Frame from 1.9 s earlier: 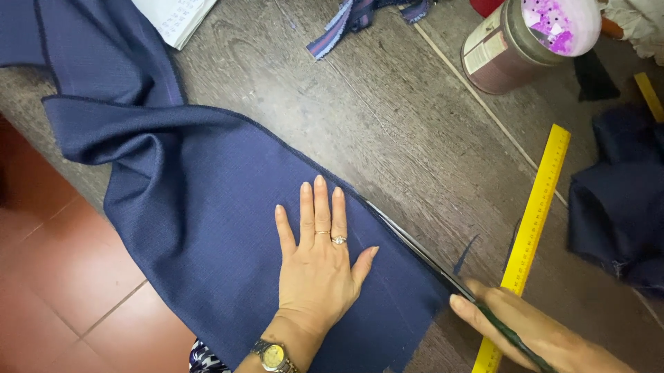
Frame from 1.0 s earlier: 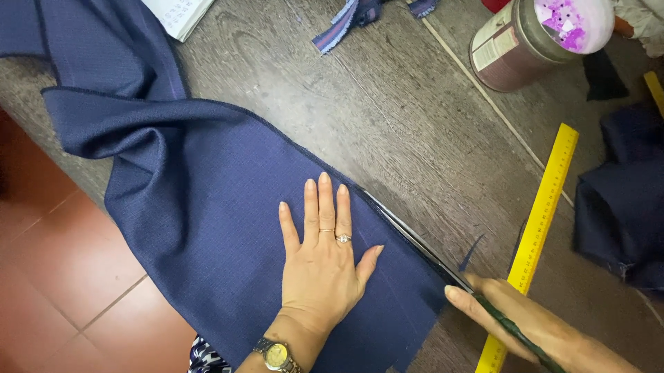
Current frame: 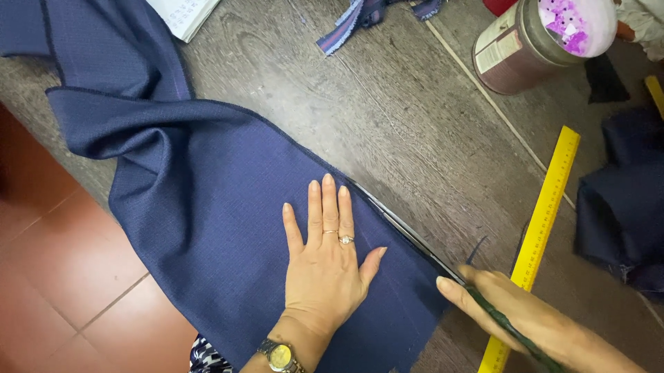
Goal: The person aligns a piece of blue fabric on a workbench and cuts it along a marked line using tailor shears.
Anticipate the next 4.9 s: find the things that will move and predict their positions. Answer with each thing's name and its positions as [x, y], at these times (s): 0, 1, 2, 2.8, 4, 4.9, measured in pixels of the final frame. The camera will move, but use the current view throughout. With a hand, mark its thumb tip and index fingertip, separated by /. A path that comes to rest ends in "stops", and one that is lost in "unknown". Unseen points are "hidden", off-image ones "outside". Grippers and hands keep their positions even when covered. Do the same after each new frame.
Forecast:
green-handled tailor shears: [456, 278] [448, 267] [448, 267] [434, 260] [427, 248] [509, 311]
right hand: [440, 285]/[458, 303] [430, 276]/[452, 293] [435, 280]/[457, 291] [414, 268]/[443, 284] [407, 259]/[439, 277] [485, 306]/[481, 334]

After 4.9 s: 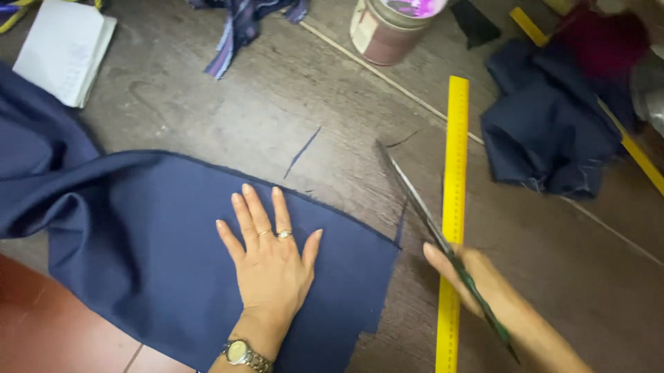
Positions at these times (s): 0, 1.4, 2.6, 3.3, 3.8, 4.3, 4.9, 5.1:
green-handled tailor shears: [444, 247] [481, 329] outside outside outside outside outside outside
bunch of thin blue fabric scraps: [303, 151] [393, 141] [406, 152] stops
left hand: [318, 230]/[275, 188] [403, 199]/[400, 192] [368, 288]/[402, 250] [364, 299]/[396, 258] stops
right hand: [421, 250]/[431, 275] [481, 361]/[455, 325] outside outside outside outside outside outside

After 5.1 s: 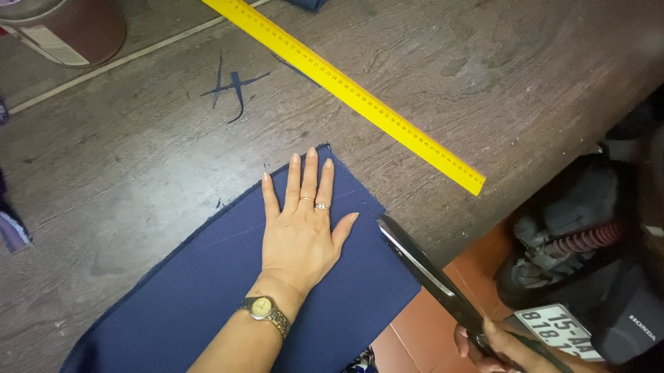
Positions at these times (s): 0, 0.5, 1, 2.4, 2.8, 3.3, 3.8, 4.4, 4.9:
green-handled tailor shears: [467, 315] [475, 315] [473, 317] [473, 311] [462, 225] [384, 143] [388, 127] stops
right hand: [492, 309]/[469, 355] [505, 299]/[477, 350] [496, 307]/[466, 346] [484, 318]/[468, 351] [442, 235]/[452, 231] [379, 168]/[394, 141] [382, 154]/[406, 121] stops

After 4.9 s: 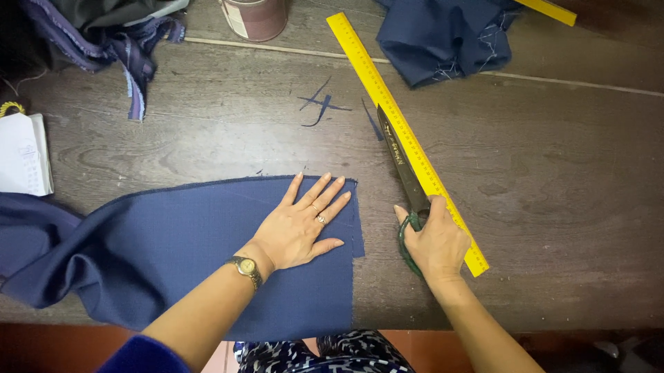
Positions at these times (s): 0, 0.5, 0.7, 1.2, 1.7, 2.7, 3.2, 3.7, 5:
green-handled tailor shears: [416, 198] [416, 197] [416, 197] [416, 196] [412, 197] [409, 198] [407, 197] [417, 203] [490, 188]
right hand: [398, 214]/[433, 203] [397, 214]/[432, 204] [397, 213]/[433, 204] [397, 213]/[432, 204] [397, 213]/[432, 203] [399, 212]/[433, 202] [397, 211]/[432, 202] [404, 214]/[435, 202] [487, 213]/[512, 189]

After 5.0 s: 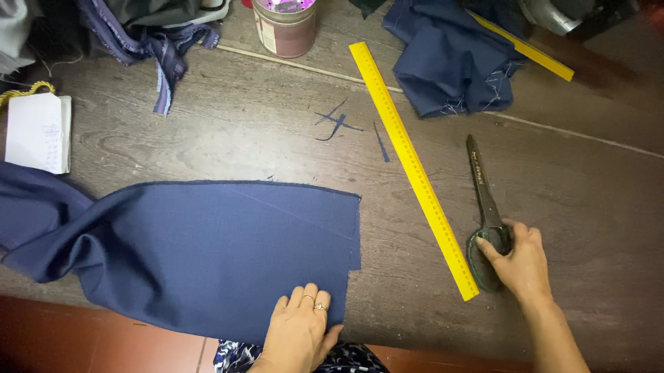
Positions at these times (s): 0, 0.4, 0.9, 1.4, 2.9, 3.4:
green-handled tailor shears: [488, 216] [463, 167] stops
bunch of thin blue fabric scraps: [338, 122] [338, 122] [338, 122] [331, 117] [366, 153] [367, 155]
left hand: [340, 328]/[323, 301] [340, 326]/[322, 305] [335, 304]/[322, 311] [324, 295]/[320, 311] [337, 312]/[325, 307] [319, 309]/[323, 304]
right hand: [480, 241]/[504, 222] [444, 200]/[450, 187] [366, 127]/[368, 128] [336, 124]/[336, 112] [373, 161]/[373, 155] [374, 162]/[374, 158]

